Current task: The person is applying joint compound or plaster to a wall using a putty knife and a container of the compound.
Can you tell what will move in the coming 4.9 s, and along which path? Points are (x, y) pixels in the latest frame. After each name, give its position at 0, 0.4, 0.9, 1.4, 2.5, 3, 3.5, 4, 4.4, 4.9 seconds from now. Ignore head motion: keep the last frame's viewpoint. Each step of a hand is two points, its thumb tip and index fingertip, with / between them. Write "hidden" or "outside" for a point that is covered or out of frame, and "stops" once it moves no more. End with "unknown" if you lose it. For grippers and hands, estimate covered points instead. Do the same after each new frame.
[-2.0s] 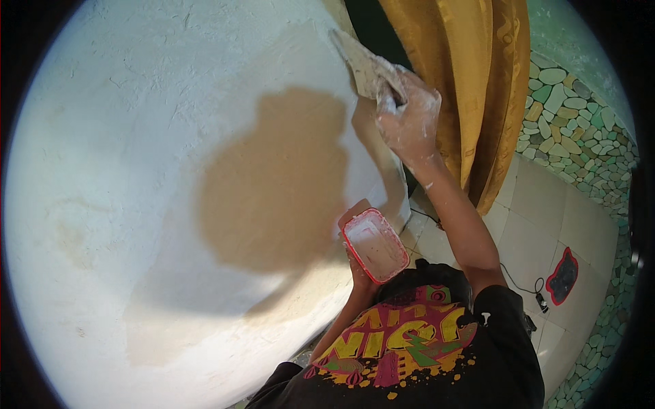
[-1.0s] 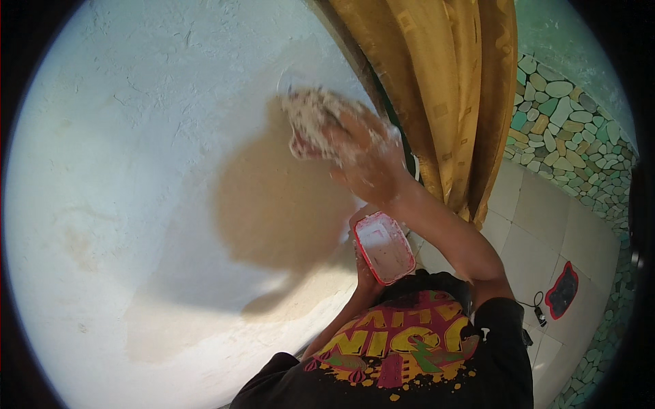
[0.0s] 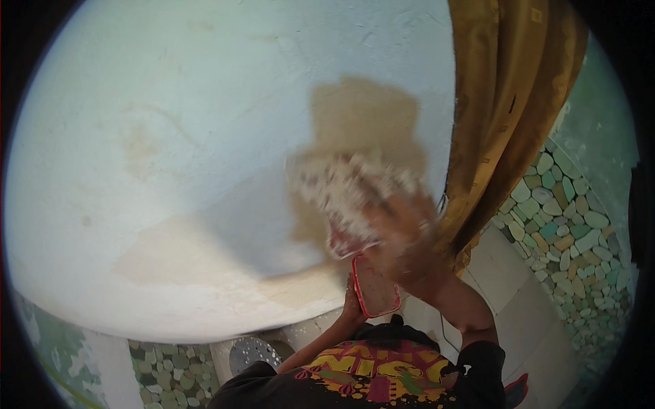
plaster-covered red putty knife: (343, 196) (358, 207) (389, 291) (334, 317) (324, 328) (344, 332) (313, 340) (314, 347) (319, 347) (359, 300)
red plastic tub of compound: (376, 286) (379, 289) (353, 298) (332, 312) (316, 310) (326, 315) (323, 314) (324, 317) (315, 309) (324, 306)
left hand: (352, 270)/(378, 262) (353, 274)/(381, 265) (320, 285)/(347, 270) (296, 310)/(329, 293) (280, 315)/(315, 294) (284, 320)/(310, 295) (322, 319)/(315, 305) (283, 315)/(315, 305) (315, 314)/(334, 307) (295, 304)/(314, 289)
right hand: (360, 217)/(360, 190) (380, 226)/(375, 205) (397, 295)/(396, 287) (340, 336)/(338, 314) (317, 337)/(320, 330) (340, 343)/(344, 335) (315, 351)/(317, 341) (317, 360)/(312, 348) (331, 362)/(326, 348) (361, 321)/(364, 299)

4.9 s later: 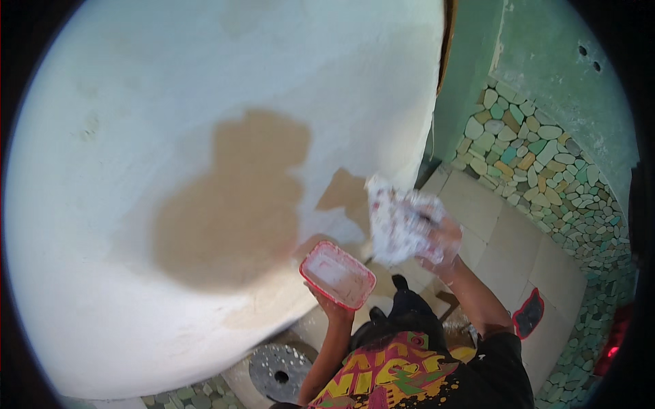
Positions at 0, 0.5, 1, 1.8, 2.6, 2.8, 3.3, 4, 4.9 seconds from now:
plaster-covered red putty knife: (397, 221) (386, 29) (306, 56) (272, 92) (343, 23) (367, 5) (276, 74) (317, 43) outside
red plastic tub of compound: (338, 275) (335, 269) (340, 266) (351, 254) (352, 246) (352, 247) (357, 251) stops
left hand: (308, 284)/(320, 263) (307, 278)/(313, 257) (311, 274)/(321, 253) (322, 263)/(334, 241) (323, 255)/(336, 235) (323, 256)/(336, 236) (327, 260)/(341, 239) stops
right hand: (409, 241)/(402, 218) (393, 50)/(397, 36) (341, 71)/(345, 55) (292, 111)/(286, 84) (342, 47)/(347, 34) (363, 21)/(369, 2) (302, 108)/(274, 80) (345, 64)/(322, 40) (374, 31)/(358, 6)

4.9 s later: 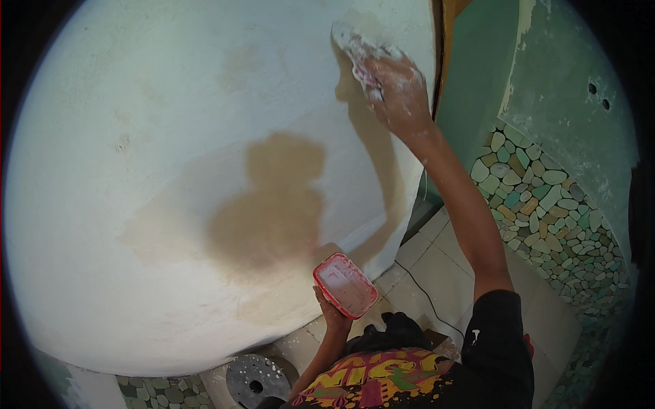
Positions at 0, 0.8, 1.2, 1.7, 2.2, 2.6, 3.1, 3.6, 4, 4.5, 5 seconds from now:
plaster-covered red putty knife: (358, 53) (398, 54) (403, 53) (423, 49) (411, 76) (380, 102) (399, 80) (352, 121) (363, 86) (288, 149) (326, 157)
right hand: (373, 85)/(360, 60) (415, 81)/(401, 62) (434, 73)/(408, 53) (444, 72)/(417, 51) (443, 96)/(425, 70) (415, 131)/(391, 107) (409, 113)/(400, 92) (372, 143)/(360, 120) (376, 125)/(365, 104) (302, 176)/(284, 157) (326, 184)/(314, 172)

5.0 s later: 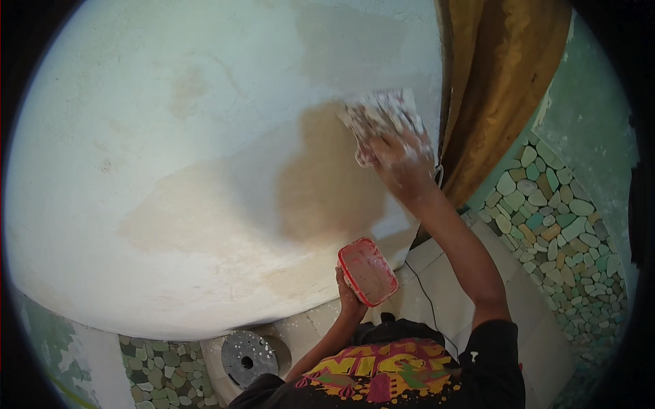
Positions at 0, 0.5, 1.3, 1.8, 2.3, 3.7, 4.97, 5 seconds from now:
plaster-covered red putty knife: (381, 121) (302, 159) (361, 100) (374, 93) (365, 118) (446, 37) (398, 88) (397, 84)
right hand: (376, 151)/(366, 134) (311, 187)/(299, 163) (356, 146)/(347, 118) (373, 141)/(369, 108) (371, 147)/(362, 117) (464, 69)/(453, 36) (417, 121)/(409, 82) (420, 116)/(411, 79)

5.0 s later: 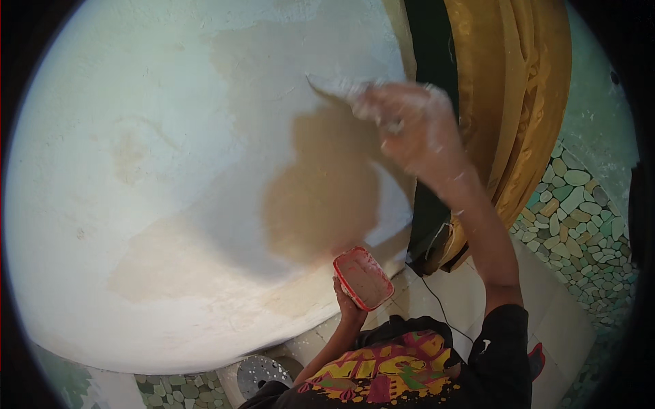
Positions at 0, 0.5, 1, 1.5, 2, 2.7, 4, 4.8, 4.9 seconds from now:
plaster-covered red putty knife: (348, 94) (336, 124) (373, 114) (328, 142) (341, 119) (365, 41) (280, 152) (373, 103) (339, 163)
right hand: (378, 121)/(359, 86) (360, 155)/(341, 123) (374, 141)/(364, 115) (346, 159)/(324, 141) (352, 156)/(346, 116) (371, 87)/(366, 62) (293, 165)/(278, 154) (356, 136)/(354, 113) (343, 176)/(336, 161)

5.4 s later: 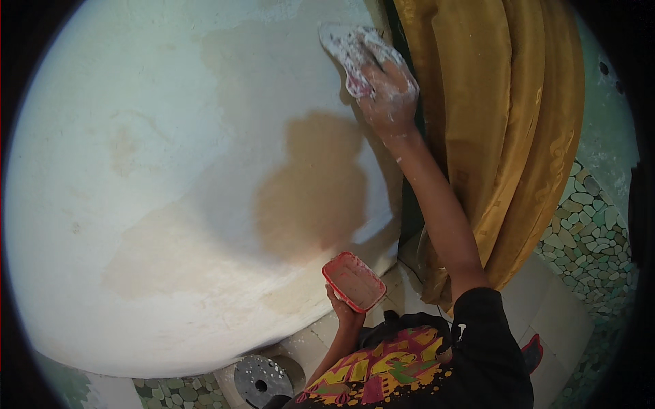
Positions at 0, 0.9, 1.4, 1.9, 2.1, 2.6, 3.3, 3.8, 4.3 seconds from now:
plaster-covered red putty knife: (350, 53) (332, 14) outside (355, 198) (372, 260) (353, 308) (316, 329) (314, 326) (337, 307)
red plastic tub of compound: (351, 279) (353, 280) (353, 278) (346, 281) (335, 289) (325, 306) (304, 322) (294, 326) (294, 314)
right hand: (357, 88)/(357, 68) (348, 64)/(340, 25) (318, 46)/(307, 4) (367, 210)/(361, 184) (387, 261)/(380, 247) (360, 314)/(359, 303) (314, 334)/(311, 322) (314, 338)/(314, 330) (342, 320)/(338, 311)

